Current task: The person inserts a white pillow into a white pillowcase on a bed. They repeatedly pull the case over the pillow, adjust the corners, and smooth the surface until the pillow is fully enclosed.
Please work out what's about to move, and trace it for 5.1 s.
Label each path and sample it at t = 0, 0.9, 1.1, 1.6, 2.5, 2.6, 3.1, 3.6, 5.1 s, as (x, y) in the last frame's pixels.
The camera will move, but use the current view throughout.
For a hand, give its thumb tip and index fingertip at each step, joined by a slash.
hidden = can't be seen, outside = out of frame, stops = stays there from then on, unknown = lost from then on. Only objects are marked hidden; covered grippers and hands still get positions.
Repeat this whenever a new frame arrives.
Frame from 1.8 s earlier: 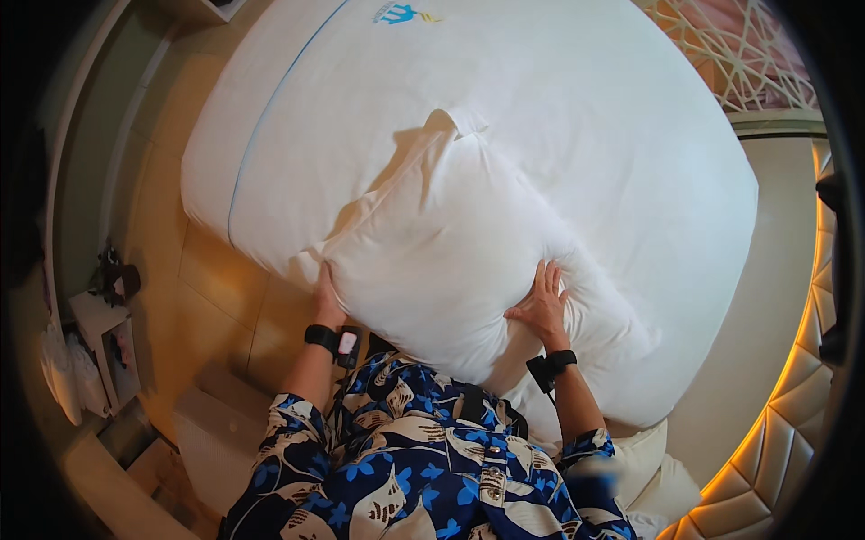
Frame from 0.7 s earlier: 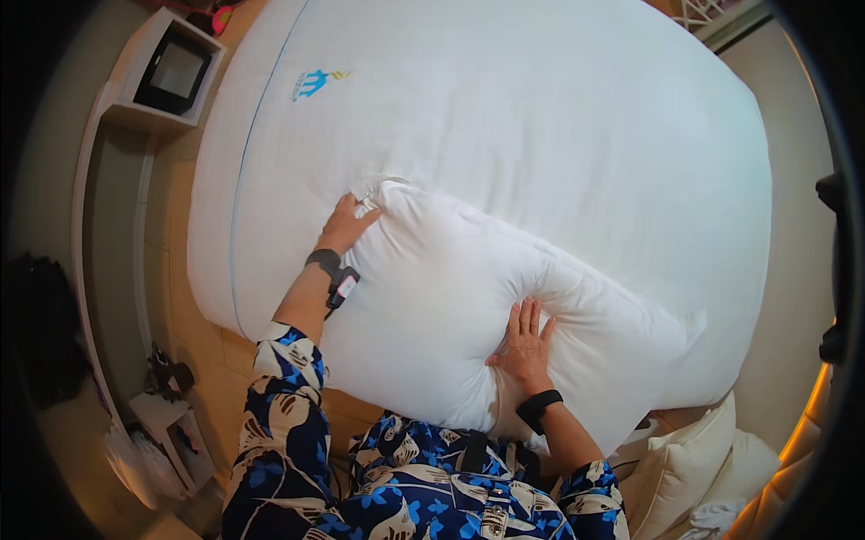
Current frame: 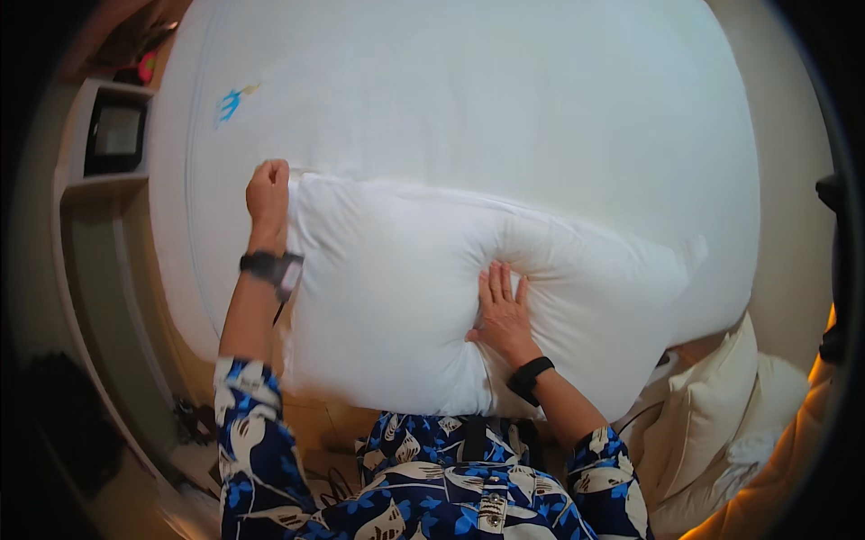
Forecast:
white pillow in white pillowcase: (466, 300) (513, 285) (517, 286) (507, 292) (471, 284) (467, 288) (472, 291) (511, 319) (516, 320)
left hand: (282, 163)/(285, 166) (377, 278)/(355, 238) (373, 277)/(350, 238) (365, 281)/(342, 243) (385, 298)/(368, 258) (363, 325)/(343, 290) (354, 309)/(328, 282) (460, 308)/(438, 267) (427, 280)/(407, 241)
right hand: (471, 337)/(488, 272) (606, 270)/(626, 243) (617, 271)/(631, 249) (635, 267)/(649, 253) (571, 348)/(604, 294) (573, 351)/(606, 297) (569, 344)/(606, 294) (545, 358)/(591, 337) (582, 405)/(574, 384)

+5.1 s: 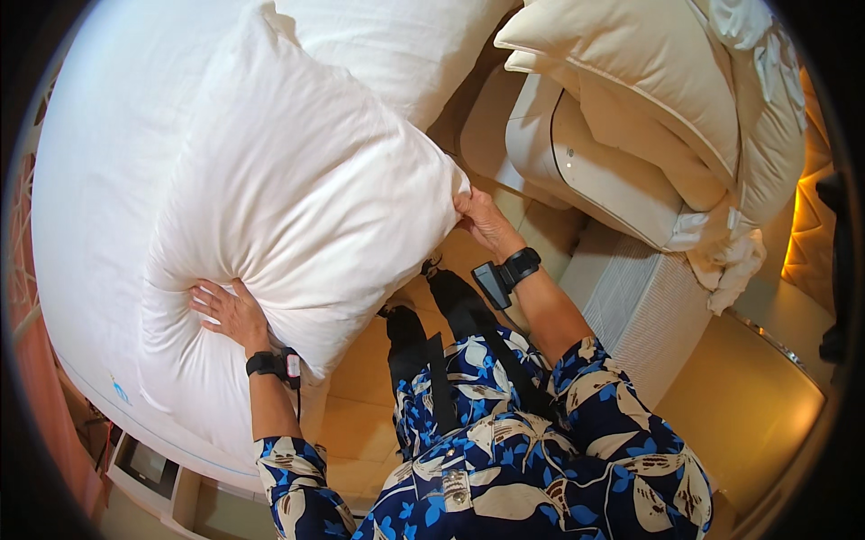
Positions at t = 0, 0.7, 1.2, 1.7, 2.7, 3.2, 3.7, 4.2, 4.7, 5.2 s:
right hand: (452, 195)/(441, 183) (465, 195)/(455, 188) (431, 246)/(425, 254) (431, 255)/(445, 250) (418, 218)/(423, 225) (405, 239)/(415, 232) (383, 260)/(386, 263) (394, 223)/(397, 218) (390, 195)/(394, 199) (360, 244)/(366, 231)

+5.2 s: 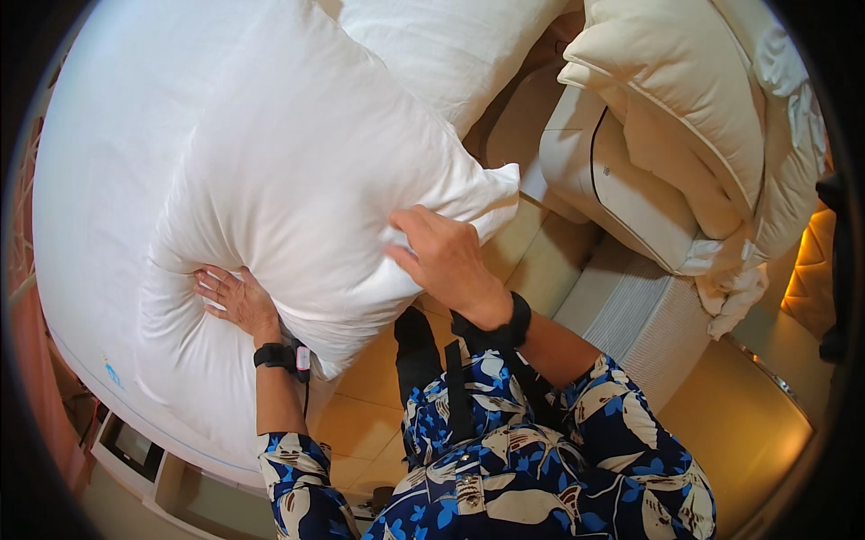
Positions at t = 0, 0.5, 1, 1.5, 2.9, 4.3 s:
white pillow in white pillowcase: (291, 209) (299, 212) (302, 209) (291, 220) (276, 242) (286, 234)
left hand: (240, 268)/(203, 266) (238, 267)/(201, 265) (236, 269)/(199, 268) (240, 273)/(206, 267) (272, 271)/(230, 264) (274, 283)/(232, 275)
right hand: (391, 241)/(399, 228) (398, 306)/(408, 310) (477, 220)/(472, 213) (503, 202)/(497, 201) (335, 150)/(335, 65) (312, 93)/(312, 56)

